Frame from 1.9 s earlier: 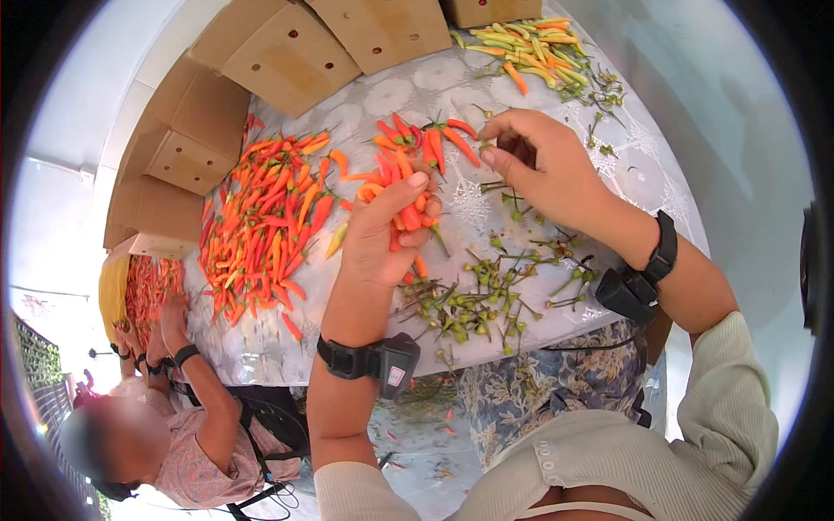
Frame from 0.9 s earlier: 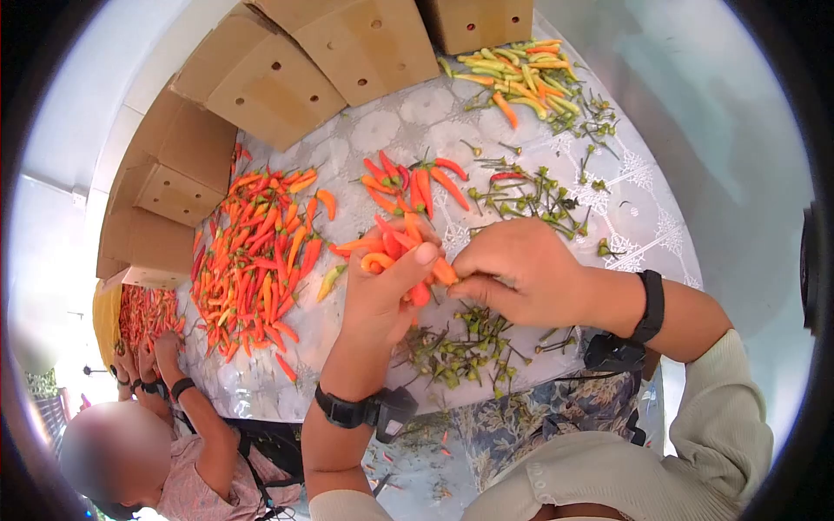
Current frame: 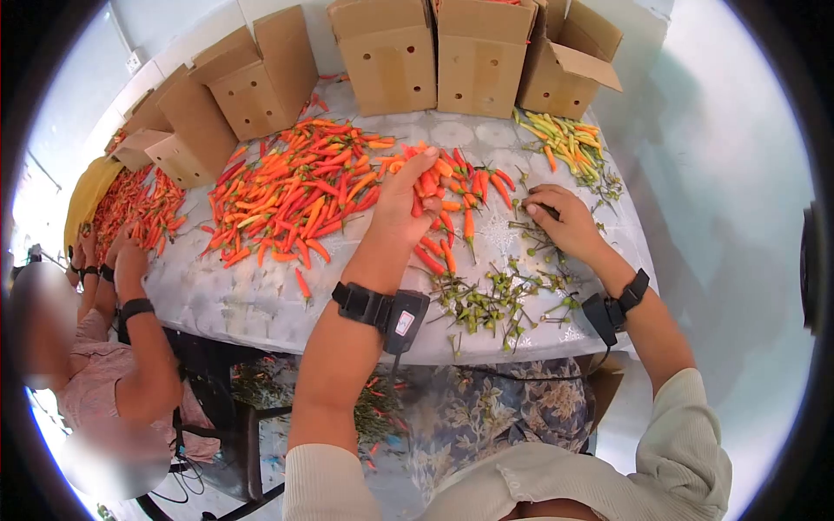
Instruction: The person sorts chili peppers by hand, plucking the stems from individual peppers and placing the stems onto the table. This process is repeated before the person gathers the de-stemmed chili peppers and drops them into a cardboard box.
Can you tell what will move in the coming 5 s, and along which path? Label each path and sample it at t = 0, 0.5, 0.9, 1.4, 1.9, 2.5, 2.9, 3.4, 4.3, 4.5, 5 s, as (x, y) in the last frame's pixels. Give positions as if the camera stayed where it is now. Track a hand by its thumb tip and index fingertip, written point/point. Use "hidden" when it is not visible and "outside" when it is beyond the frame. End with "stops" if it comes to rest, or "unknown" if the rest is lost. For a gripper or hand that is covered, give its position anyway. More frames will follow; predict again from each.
bunch of red and orange chili peppers: (425, 182) (427, 181) (427, 182) (323, 163) (367, 183) (408, 136) outside hidden hidden hidden hidden
heap of green chili stems: (489, 300) (479, 299) (439, 329) (349, 400) (372, 413) (372, 413) hidden hidden hidden hidden hidden
large pile of red and orange chili peppers: (293, 189) (293, 189) (293, 189) (293, 189) (293, 189) (293, 189) (293, 189) (293, 189) (314, 181) (361, 190) (475, 208)
left hand: (427, 150)/(434, 156) (435, 154)/(438, 157) (437, 155)/(441, 159) (322, 134)/(337, 135) (381, 161)/(379, 159) (417, 110)/(408, 113) outside outside (341, 157)/(306, 150) (391, 159)/(352, 144) (421, 137)/(391, 118)
right hand: (531, 211)/(529, 203) (484, 303)/(495, 271) (433, 342)/(438, 311) (359, 373)/(351, 353) (480, 279)/(477, 265) (522, 212)/(526, 196) (528, 215)/(528, 204) (524, 214)/(524, 203) (476, 178)/(484, 150) (481, 187)/(484, 159) (538, 163)/(541, 154)

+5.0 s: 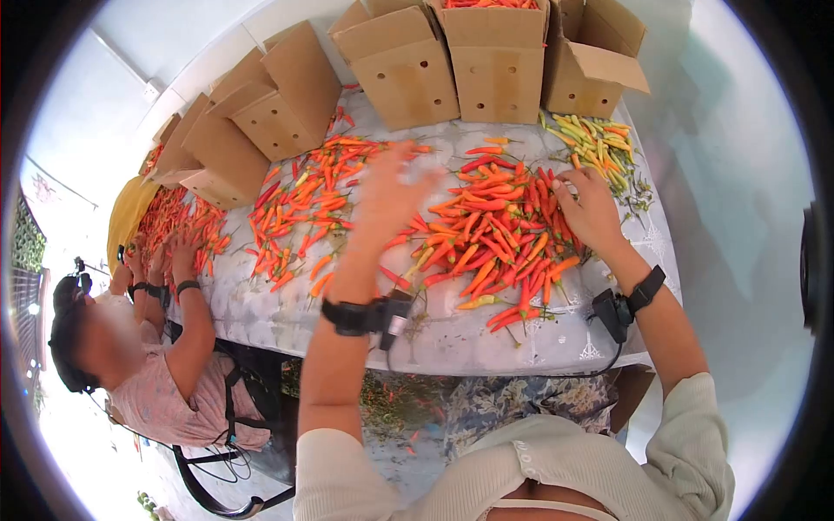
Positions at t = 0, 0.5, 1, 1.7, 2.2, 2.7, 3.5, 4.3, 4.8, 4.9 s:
slender red chili pepper: hidden hidden hidden hidden (543, 196) (505, 214) hidden hidden (437, 210) (443, 209)
left hand: (438, 173)/(410, 150) (271, 200)/(268, 200) (375, 183)/(365, 176) (469, 163)/(464, 156) (490, 187)/(486, 183) (528, 225)/(514, 196) (519, 224)/(525, 221) (476, 192)/(489, 209) (466, 183)/(477, 197) (475, 183)/(484, 193)
right hand: (559, 186)/(564, 174) (521, 178)/(524, 157) (524, 199)/(524, 182) (576, 197)/(575, 186) (562, 206)/(566, 198) (532, 231)/(536, 219) (539, 250)/(538, 243) (604, 186)/(605, 173) (564, 209)/(568, 197) (540, 215)/(547, 203)

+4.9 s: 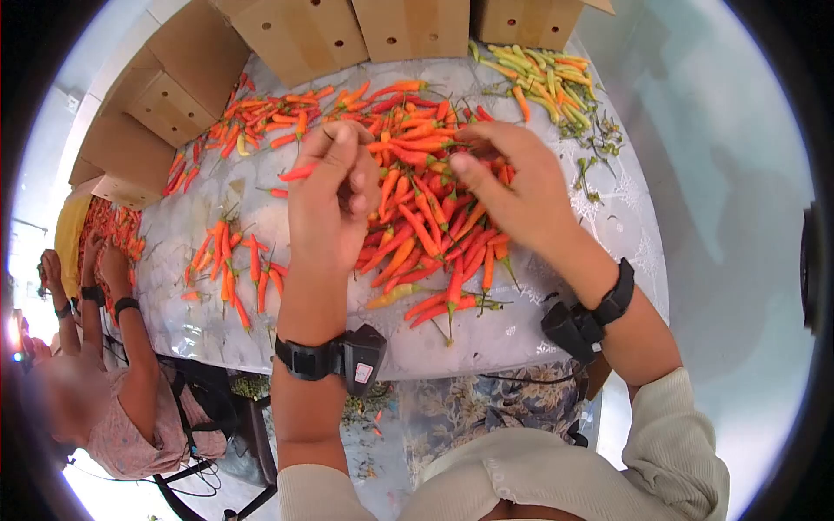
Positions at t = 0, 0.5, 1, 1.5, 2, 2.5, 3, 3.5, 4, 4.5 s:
slender red chili pepper: (300, 172) (339, 181) (359, 195) (365, 201) (363, 201) (358, 197) (301, 177) (327, 174) (370, 200) (390, 203)
plump red chili pepper: (410, 155) (444, 132) (420, 157) (419, 164) (420, 173) (420, 183) (357, 147) (360, 142) (394, 170) (404, 177)
curled red chili pepper: hidden hidden hidden hidden hidden hidden hidden hidden (460, 162) (448, 176)
left hand: (346, 125)/(361, 137) (399, 151)/(405, 148) (428, 177)/(431, 149) (432, 179)/(445, 168) (421, 183)/(443, 181) (408, 178)/(439, 193) (336, 133)/(367, 128) (377, 141)/(389, 149) (452, 187)/(436, 140) (467, 201)/(450, 169)
right hand: (459, 161)/(471, 144) (468, 165)/(481, 146) (449, 193)/(463, 175) (450, 211)/(463, 195) (457, 219)/(460, 207) (458, 231)/(455, 219) (543, 128)/(555, 110) (463, 187)/(463, 168) (474, 164)/(455, 177) (464, 181)/(456, 213)

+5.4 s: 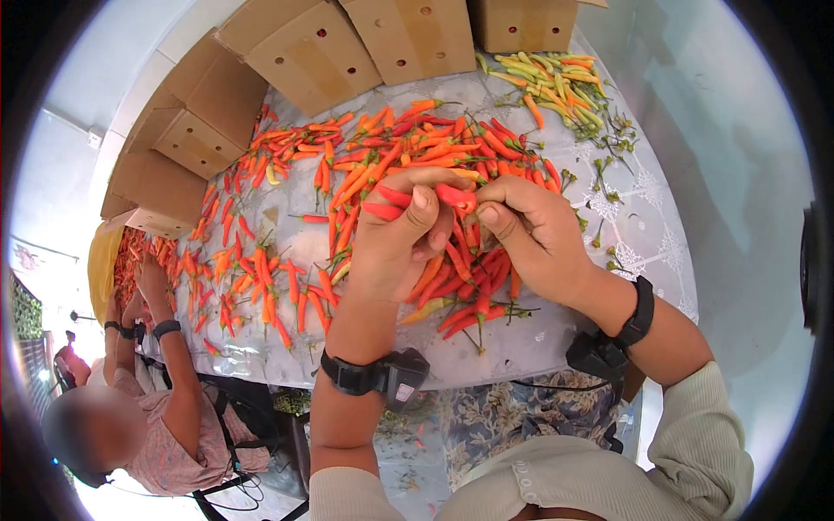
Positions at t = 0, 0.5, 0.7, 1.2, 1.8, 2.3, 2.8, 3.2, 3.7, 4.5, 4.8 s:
slender red chili pepper: (382, 210) (401, 219) (400, 220) (354, 204) (376, 208) (391, 216) (410, 218) (409, 215) (390, 202) (412, 217) (417, 216)
plump red chili pepper: (395, 197) (413, 204) (412, 206) (371, 189) (390, 198) (400, 204) (419, 208) (416, 205) (401, 192) (420, 205) (426, 207)
curled red chili pepper: (455, 197) (455, 197) (450, 200) (557, 94) (555, 102) (553, 108) stops
orange chili pepper: hidden hidden hidden hidden (516, 113) (450, 185) (459, 190) (456, 191) (440, 178) (461, 193) (461, 191)
left hand: (420, 190)/(452, 182) (466, 215)/(460, 187) (464, 214)/(456, 192) (382, 162)/(413, 170) (428, 181)/(444, 187) (456, 197)/(441, 169) (467, 198)/(464, 175) (466, 193)/(466, 172) (437, 180)/(449, 173) (480, 211)/(455, 195) (483, 210)/(460, 195)
right hand: (482, 209)/(480, 215) (478, 210)/(475, 225) (478, 219)/(477, 218) (553, 124)/(561, 116) (542, 130)/(541, 127) (482, 222)/(482, 209) (478, 227)/(482, 226) (478, 224)/(483, 217) (484, 222)/(472, 211) (481, 214)/(479, 201) (486, 213)/(480, 206)

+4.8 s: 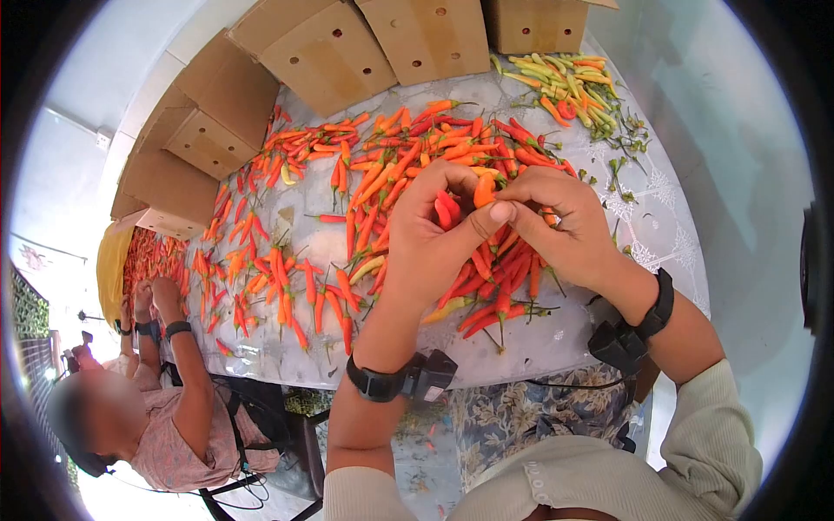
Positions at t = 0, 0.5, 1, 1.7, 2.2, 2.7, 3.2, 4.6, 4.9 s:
slender red chili pepper: (442, 215) (424, 197) (398, 195) (413, 207) (425, 201) (381, 203) (343, 207) (418, 206) (417, 202)
plump red chili pepper: (451, 206) (435, 187) (407, 185) (428, 204) (435, 192) (388, 193) (347, 196) (429, 197) (428, 196)
orange chili pepper: (485, 190) (461, 178) (425, 181) hidden hidden hidden hidden hidden hidden
yellow-orange chili pepper: hidden hidden (480, 171) (449, 194) (460, 197) (406, 186) (371, 192) (450, 207) (445, 204)
left hand: (508, 209)/(484, 194) (452, 176)/(473, 173) (445, 166)/(437, 161) (482, 196)/(469, 181) (456, 182)/(470, 184) (383, 167)/(415, 175) (370, 162)/(376, 145) (466, 186)/(472, 179) (462, 188)/(470, 189)
right hand: (509, 212)/(503, 205) (563, 150)/(560, 140) (513, 181)/(521, 171) (494, 225)/(503, 213) (500, 242)/(508, 230) (559, 153)/(563, 140) (488, 187)/(476, 169) (500, 224)/(505, 210) (495, 230)/(502, 218)

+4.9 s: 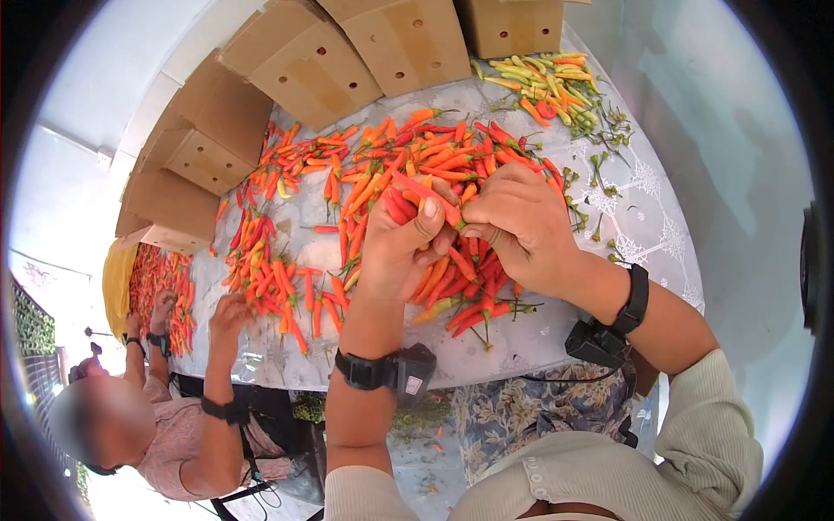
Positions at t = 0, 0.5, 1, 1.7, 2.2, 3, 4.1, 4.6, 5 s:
slender red chili pepper: (394, 210) (394, 211) (375, 212) (394, 217) (411, 219) (362, 208) (393, 219) (384, 208) (349, 214)
plump red chili pepper: (404, 203) (403, 204) (383, 203) (404, 209) (418, 210) (369, 200) (401, 211) (391, 198) (356, 204)
yellow-orange chili pepper: (419, 210) (410, 206) (401, 202) (428, 195) (444, 195) (398, 226) (419, 198) (413, 209) (382, 212)
long red chili pepper: (430, 201) (429, 201) (398, 176) hidden hidden hidden hidden hidden hidden
red-orange chili pepper: hidden hidden hidden (439, 199) (448, 201) (393, 182) hidden hidden hidden
red-orange chili pepper: hidden hidden hidden hidden hidden hidden (437, 193) (425, 187) (379, 192)
left hand: (433, 194)/(444, 194) (424, 201)/(441, 201) (419, 190)/(418, 186) (460, 195)/(449, 184) (475, 206)/(458, 196) (387, 185)/(388, 176) (454, 196)/(446, 178) (419, 181)/(425, 171) (382, 178)/(381, 166)
right hand: (470, 231)/(474, 219) (472, 240)/(469, 230) (544, 139)/(550, 114) (487, 206)/(483, 190) (492, 213)/(493, 201) (557, 117)/(561, 116) (479, 214)/(478, 200) (513, 175)/(509, 167) (495, 209)/(478, 194)

